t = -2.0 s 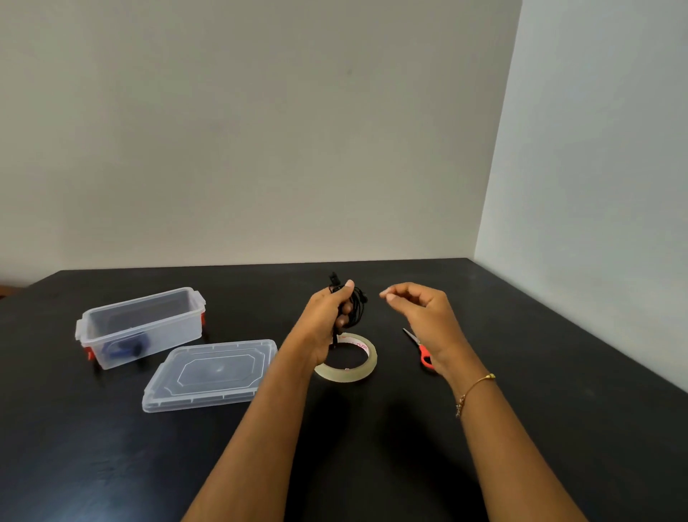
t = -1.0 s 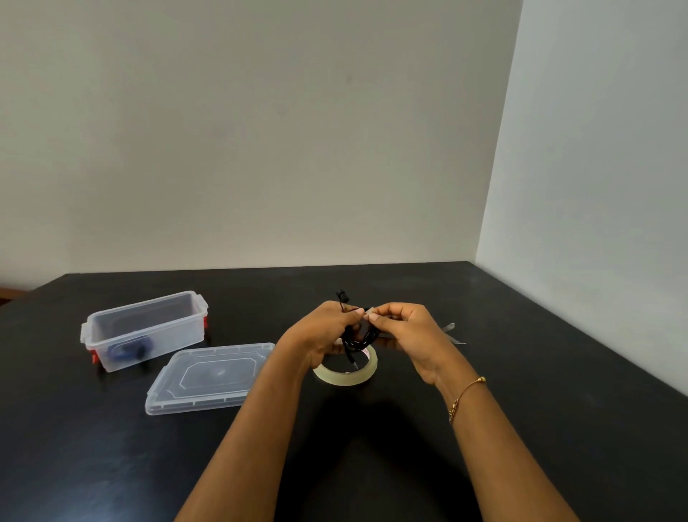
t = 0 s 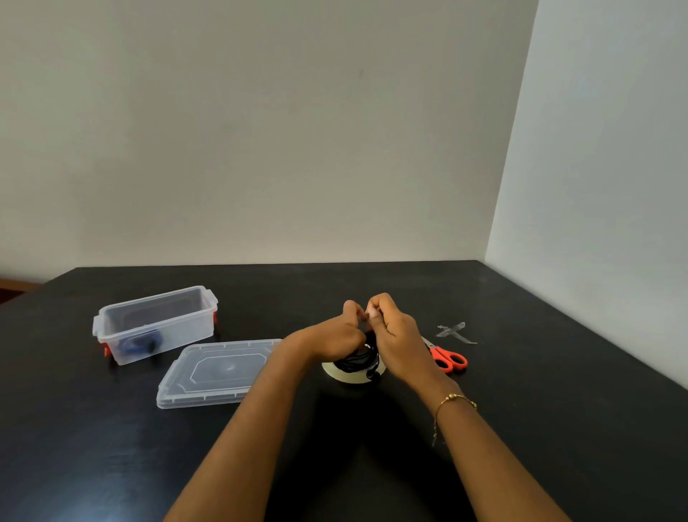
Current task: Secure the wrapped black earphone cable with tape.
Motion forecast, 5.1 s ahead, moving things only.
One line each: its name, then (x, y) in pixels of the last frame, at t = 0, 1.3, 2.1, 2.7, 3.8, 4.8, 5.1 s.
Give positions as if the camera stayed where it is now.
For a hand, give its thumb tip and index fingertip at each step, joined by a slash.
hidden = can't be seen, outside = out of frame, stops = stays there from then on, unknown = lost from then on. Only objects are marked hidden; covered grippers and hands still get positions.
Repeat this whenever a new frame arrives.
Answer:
coiled black earphone cable: (361, 351) (365, 349) (373, 345) (373, 351) (371, 336) stops
left hand: (363, 339)/(367, 318) (373, 308)/(374, 318) (377, 323)/(384, 333) (377, 316)/(381, 325) (369, 292)/(380, 304) stops
right hand: (371, 305)/(365, 314) (373, 331)/(367, 332) (375, 328)/(384, 336) (370, 332)/(386, 316) (365, 320)/(369, 313) (379, 300)/(382, 307) (389, 292)/(388, 298)

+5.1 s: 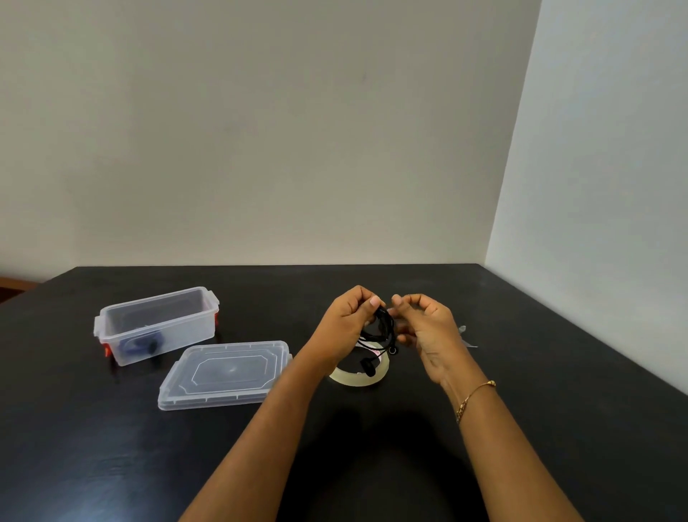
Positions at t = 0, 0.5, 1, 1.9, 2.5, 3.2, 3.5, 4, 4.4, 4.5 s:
coiled black earphone cable: (377, 335) (371, 342) (374, 353) (379, 358) (382, 354) (379, 348) (379, 349) (376, 348) (380, 340) (374, 340)
short strip of clear tape: (386, 305) (371, 316) hidden hidden (382, 331) (386, 323) (386, 324) (383, 326) (383, 316) (379, 313)
left hand: (375, 296)/(384, 306) (367, 300)/(372, 309) (374, 301)/(380, 313) (376, 316)/(379, 316) (384, 325)/(382, 325) (381, 312)/(383, 316) (383, 311)/(385, 316) (378, 308)/(381, 313) (375, 307)/(376, 314) (372, 305)/(373, 312)
right hand: (393, 295)/(392, 300) (370, 319)/(371, 312) (366, 342)/(369, 340) (370, 338)/(383, 314) (375, 336)/(390, 324) (383, 311)/(378, 318) (383, 317)/(393, 320) (384, 322)/(394, 321) (409, 311)/(404, 305) (397, 302)/(393, 299)

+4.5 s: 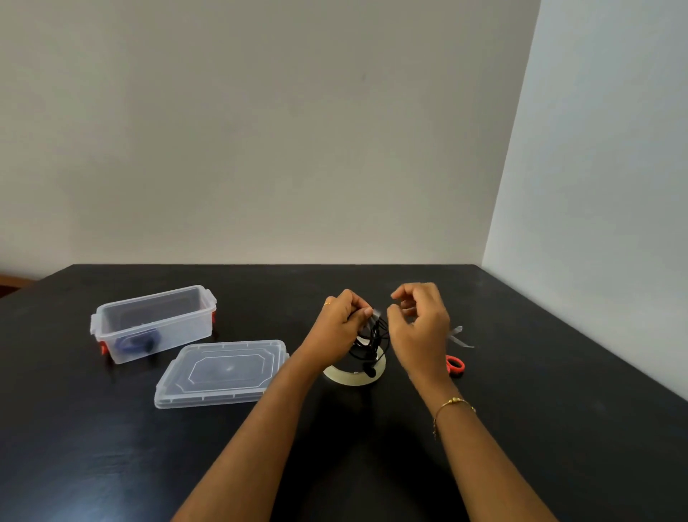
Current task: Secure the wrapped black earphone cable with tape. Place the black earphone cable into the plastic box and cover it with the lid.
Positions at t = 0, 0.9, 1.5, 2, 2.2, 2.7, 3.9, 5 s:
coiled black earphone cable: (371, 340) (361, 352) (364, 348) (367, 345) (366, 340) (357, 330) (160, 282) (154, 314)
short strip of clear tape: (376, 313) hidden hidden (371, 323) (371, 316) (353, 308) hidden hidden
left hand: (369, 305)/(370, 311) (370, 312)/(363, 308) (372, 314)/(367, 317) (372, 308)/(369, 312) (368, 302)/(364, 307) (342, 298)/(342, 303) (160, 286)/(157, 285) (189, 292)/(185, 295)
right hand: (394, 302)/(389, 299) (360, 331)/(360, 311) (367, 326)/(358, 315) (371, 319)/(363, 314) (371, 320)/(366, 311) (359, 317)/(365, 311) (181, 280)/(188, 288) (207, 284)/(214, 292)

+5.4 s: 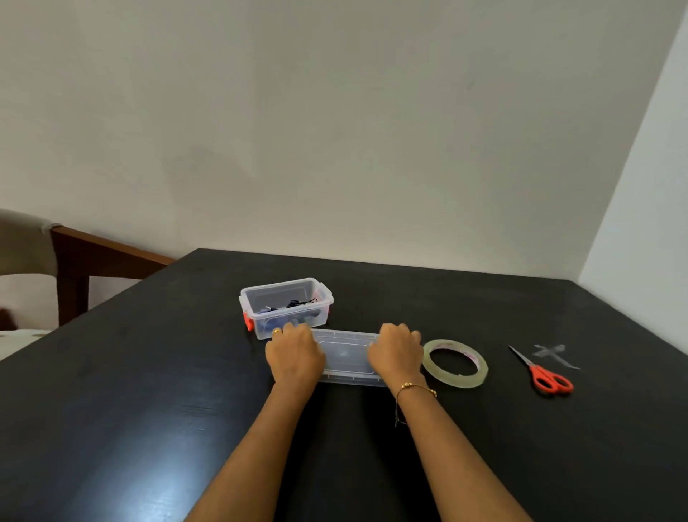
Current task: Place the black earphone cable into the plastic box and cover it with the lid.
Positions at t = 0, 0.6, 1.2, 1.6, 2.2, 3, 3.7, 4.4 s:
clear plastic lid: (346, 356) (330, 301) (286, 288) (287, 295) (328, 307) (331, 305) (328, 301) (340, 262)
clear plastic box with red latches: (286, 308) (286, 308) (286, 308) (286, 308) (327, 325) (331, 324) (327, 322) (338, 275)
left hand: (309, 333)/(303, 325) (281, 284)/(282, 283) (242, 285)/(242, 284) (245, 294)/(236, 296) (286, 302)/(284, 314) (285, 301)/(291, 313) (328, 311)/(327, 286) (332, 280)/(334, 270)
right hand: (374, 339)/(380, 333) (373, 293)/(374, 287) (329, 277)/(324, 273) (330, 286)/(323, 282) (366, 305)/(360, 311) (376, 298)/(368, 306) (337, 320)/(338, 305) (342, 276)/(342, 273)

